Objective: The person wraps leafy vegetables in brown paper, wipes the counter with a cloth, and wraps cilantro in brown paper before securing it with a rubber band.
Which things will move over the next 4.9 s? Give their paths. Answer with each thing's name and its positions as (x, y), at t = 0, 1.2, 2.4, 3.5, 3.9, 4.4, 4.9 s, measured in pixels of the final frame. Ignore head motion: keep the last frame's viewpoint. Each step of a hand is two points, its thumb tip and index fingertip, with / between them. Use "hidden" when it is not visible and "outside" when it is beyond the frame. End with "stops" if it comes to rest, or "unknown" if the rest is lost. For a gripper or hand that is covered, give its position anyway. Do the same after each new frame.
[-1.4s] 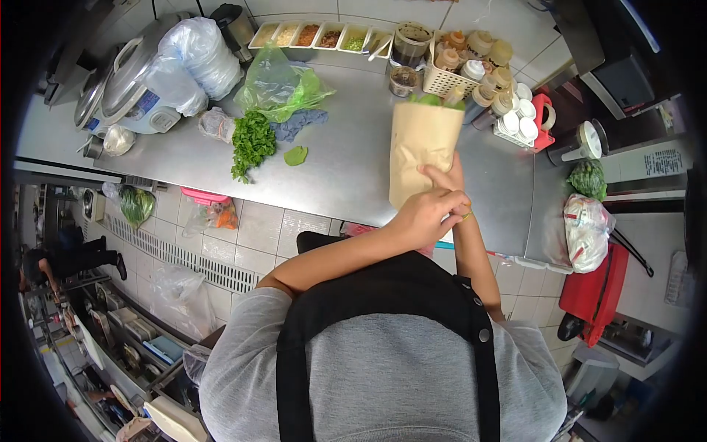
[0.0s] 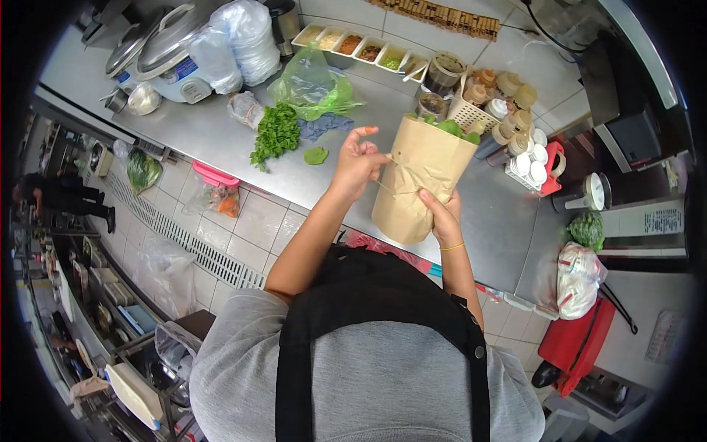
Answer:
leafy greens wrapped in brown paper: (423, 179) (444, 169) (420, 181) (425, 196) (468, 248) (458, 227) (378, 147)
blue cleaning cloth: (323, 126) (323, 126) (323, 126) (333, 120) (420, 168) (425, 201) (425, 201)
green plastic bag: (313, 86) (313, 86) (313, 86) (313, 86) (313, 86) (335, 93) (322, 116)
thin rubber band: (383, 186) (391, 148) hidden hidden hidden hidden hidden
left hand: (390, 156)/(376, 129) (403, 100)/(394, 91) (366, 219)/(356, 191) (326, 128)/(323, 121) (409, 189)/(414, 188) (343, 131)/(344, 116) (313, 131)/(304, 117)
right hand: (418, 189)/(429, 170) (458, 198)/(459, 168) (431, 175)/(424, 173) (416, 206)/(455, 193) (463, 253)/(484, 250) (475, 244)/(461, 239) (388, 144)/(395, 141)

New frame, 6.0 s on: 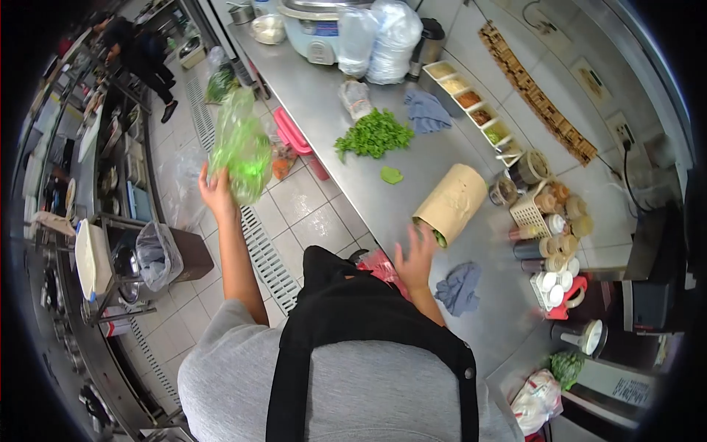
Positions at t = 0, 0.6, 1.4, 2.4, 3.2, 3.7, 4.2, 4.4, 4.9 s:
leafy greens wrapped in brown paper: (451, 204) (451, 204) (445, 160) (444, 162) (444, 162) (444, 162) (444, 162) (444, 162) (438, 155)
green plastic bag: (241, 148) (294, 169) (344, 143) (454, 271) (426, 255) (430, 285) (360, 270) (336, 264) (304, 157)
loose green leaf: (391, 175) (394, 189) (410, 150) (410, 150) (412, 151) (419, 245) (365, 238) (339, 235) (298, 128)
bunch of cilantro: (371, 127) (371, 127) (371, 127) (376, 129) (333, 135) stops
left hand: (225, 166)/(206, 160) (283, 187)/(257, 167) (330, 149)/(316, 129) (376, 106)/(335, 98) (408, 157)/(417, 137) (408, 241)/(413, 219) (363, 252)/(347, 217) (331, 244)/(321, 214) (293, 133)/(284, 116)
right hand: (400, 244)/(414, 223) (388, 192)/(391, 171) (442, 159)/(446, 172) (460, 270)/(469, 269) (439, 251)/(447, 234) (449, 279)/(448, 275) (367, 243)/(370, 232) (348, 247)/(353, 234) (440, 148)/(457, 162)

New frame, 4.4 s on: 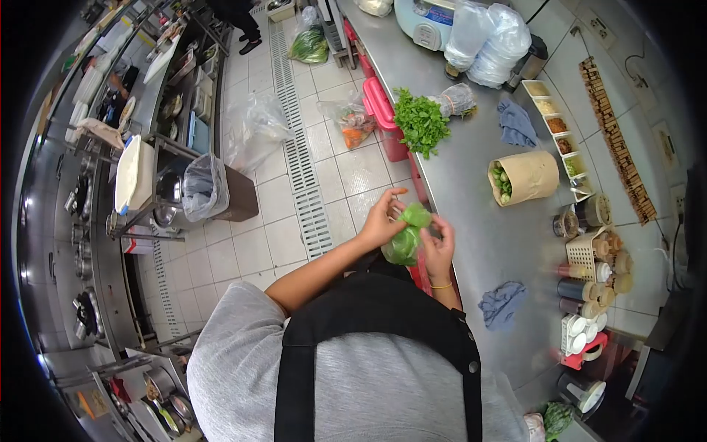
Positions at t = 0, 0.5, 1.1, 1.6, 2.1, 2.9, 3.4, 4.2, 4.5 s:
leafy greens wrapped in brown paper: (524, 178) (523, 173) (524, 162) stops
blue cleaning cloth: (503, 304) (503, 304) (504, 292) (448, 151) (449, 88) (411, 101) (436, 72) (461, 77) (373, 86)
green plastic bag: (402, 243) (395, 133) (413, 58) stops
loose green leaf: (415, 215) (398, 100) (407, 46) hidden hidden hidden hidden hidden hidden
bunch of cilantro: (429, 117) (429, 117) (429, 117) (403, 122) (284, 159) (333, 118) (304, 131) (314, 115) (332, 108)
newspaper wrapping: (456, 101) (456, 101) (456, 101) (429, 89) (280, 122) (343, 79) (307, 92) (325, 76) (349, 71)
orange rubber band: (448, 104) (448, 104) (448, 104) (360, 115) (277, 135) (336, 92) (301, 107) (317, 90) (341, 83)
left hand: (406, 222)/(405, 189) (392, 103)/(387, 84) (415, 51)/(396, 38) (419, 100)/(414, 73) (285, 132)/(262, 124) (343, 92)/(328, 74) (310, 105)/(293, 93) (324, 90)/(313, 73) (346, 85)/(336, 65)
right hand: (421, 230)/(428, 219) (525, 163)/(535, 182) (497, 287)/(510, 298) (450, 156)/(463, 154) (453, 84)/(455, 81) (413, 105)/(406, 102) (431, 78)/(431, 78) (475, 88)/(472, 78) (386, 117)/(375, 114)

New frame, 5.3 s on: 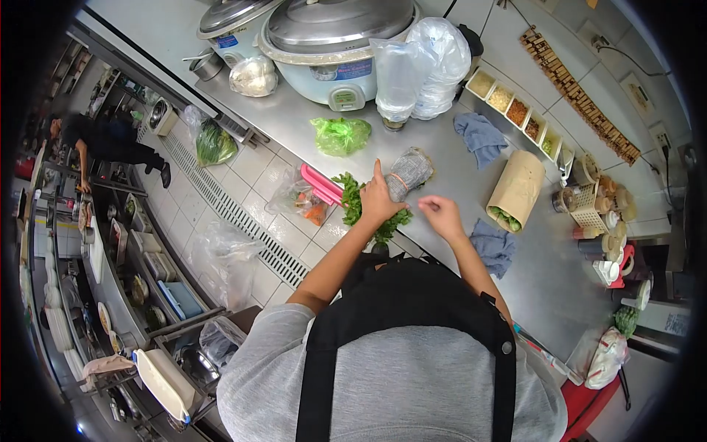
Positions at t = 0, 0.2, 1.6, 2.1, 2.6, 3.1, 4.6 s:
bunch of cilantro: (381, 201) (379, 201) (373, 220) (381, 215) (385, 230) (375, 195) (365, 187)
newspaper wrapping: (408, 173) (407, 173) (411, 200) (395, 169) (415, 199) (408, 178) (403, 173)
orange rubber band: (399, 181) (400, 180) (432, 180) (416, 193) (443, 188) hidden hidden
left hand: (403, 202)/(377, 159) (404, 198)/(370, 159) (387, 218)/(392, 168) (391, 197)/(368, 161) (399, 211)/(387, 182) (389, 195)/(386, 152) (402, 204)/(388, 178)
right hand: (421, 204)/(420, 200) (400, 186)/(401, 184) (453, 165)/(461, 175) (436, 191)/(440, 200) (458, 181)/(465, 195) (478, 184)/(472, 169) (519, 163)/(552, 164)

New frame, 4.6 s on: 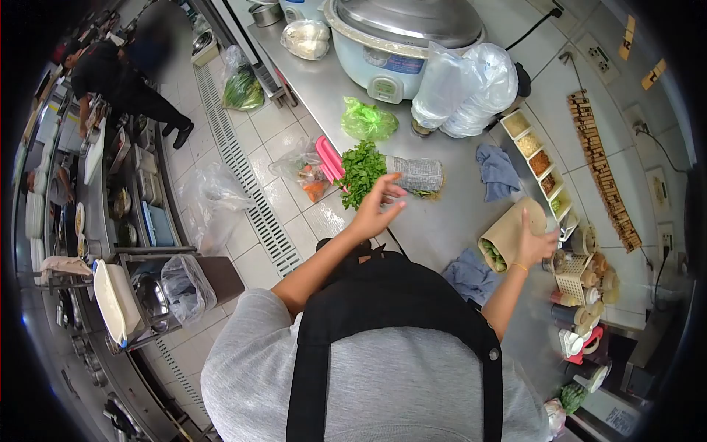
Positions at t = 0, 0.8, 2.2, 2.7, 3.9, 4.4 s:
leafy greens wrapped in brown paper: (511, 234) (513, 233) (434, 162) stops
blue cleaning cloth: (471, 276) (471, 276) (453, 217) (436, 236) (459, 232) (459, 232)
bunch of cilantro: (374, 175) (378, 171) (310, 240) (322, 236) (409, 244) (444, 275)
newspaper wrapping: (415, 175) (422, 174) (320, 188) (338, 173) (456, 195) (484, 271)
left hand: (403, 204)/(399, 174) (398, 183)/(414, 147) (325, 214)/(301, 183) (341, 205)/(314, 168) (447, 233)/(431, 169) (480, 279)/(482, 244)
right hand: (526, 208)/(556, 221) (525, 231)/(517, 228) (449, 224)/(460, 213) (444, 222)/(452, 207) (471, 216)/(460, 227) (488, 283)/(477, 276)

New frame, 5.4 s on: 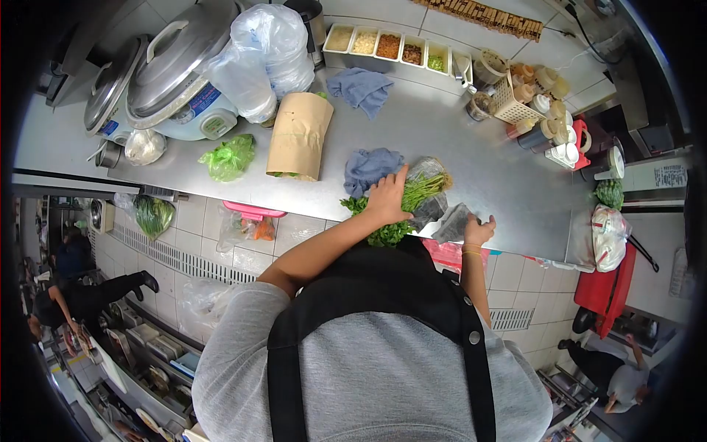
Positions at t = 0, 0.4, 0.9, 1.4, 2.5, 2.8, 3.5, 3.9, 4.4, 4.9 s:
bunch of cilantro: (397, 206) (375, 189) (361, 175) (367, 165) (372, 185) (371, 182) (370, 185) (360, 185) (378, 188) (380, 182)
newspaper wrapping: (445, 219) (425, 206) (421, 201) (407, 184) (435, 185) stops
small newspaper-wrapped herb bundle: (425, 169) (408, 169) (406, 162) (406, 162) (406, 162) (406, 162) (406, 162) (406, 162) (406, 162) (396, 149)
left hand: (411, 214)/(405, 164) (384, 176)/(372, 141) (393, 184)/(383, 134) (376, 154)/(364, 118) (386, 147)/(383, 132) (381, 140)/(367, 125) (385, 126)/(376, 103) (413, 171)/(407, 145) (390, 145)/(390, 129) (390, 152)/(388, 135)
right hand: (470, 211)/(492, 215) (407, 215)/(436, 193) (409, 209)/(448, 191) (418, 193)/(430, 168) (402, 168)/(408, 165) (406, 175)/(410, 173) (398, 169)/(399, 165) (419, 162)/(406, 161) (410, 173)/(410, 177) (412, 165)/(414, 172)

